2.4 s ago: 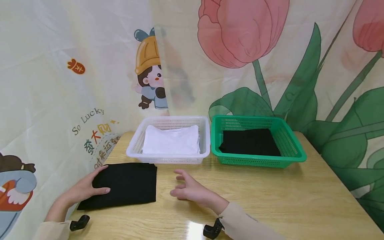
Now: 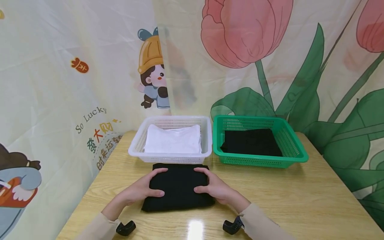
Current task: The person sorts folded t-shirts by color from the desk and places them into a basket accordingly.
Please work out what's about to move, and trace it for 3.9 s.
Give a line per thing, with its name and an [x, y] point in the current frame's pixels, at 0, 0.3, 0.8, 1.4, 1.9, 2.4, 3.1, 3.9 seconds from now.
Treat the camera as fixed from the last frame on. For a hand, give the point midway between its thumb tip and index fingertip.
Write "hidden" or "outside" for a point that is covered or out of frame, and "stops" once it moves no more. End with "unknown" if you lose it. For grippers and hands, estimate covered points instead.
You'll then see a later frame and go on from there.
folded black t-shirt: [179, 187] [193, 187] [225, 188] [250, 159] [254, 136] [254, 137] [254, 139] hidden
left hand: [164, 182] [178, 181] [207, 179] [228, 149] [235, 127] [237, 128] [239, 129] unknown
right hand: [193, 179] [207, 179] [239, 180] [270, 152] [271, 129] [270, 132] [269, 133] unknown

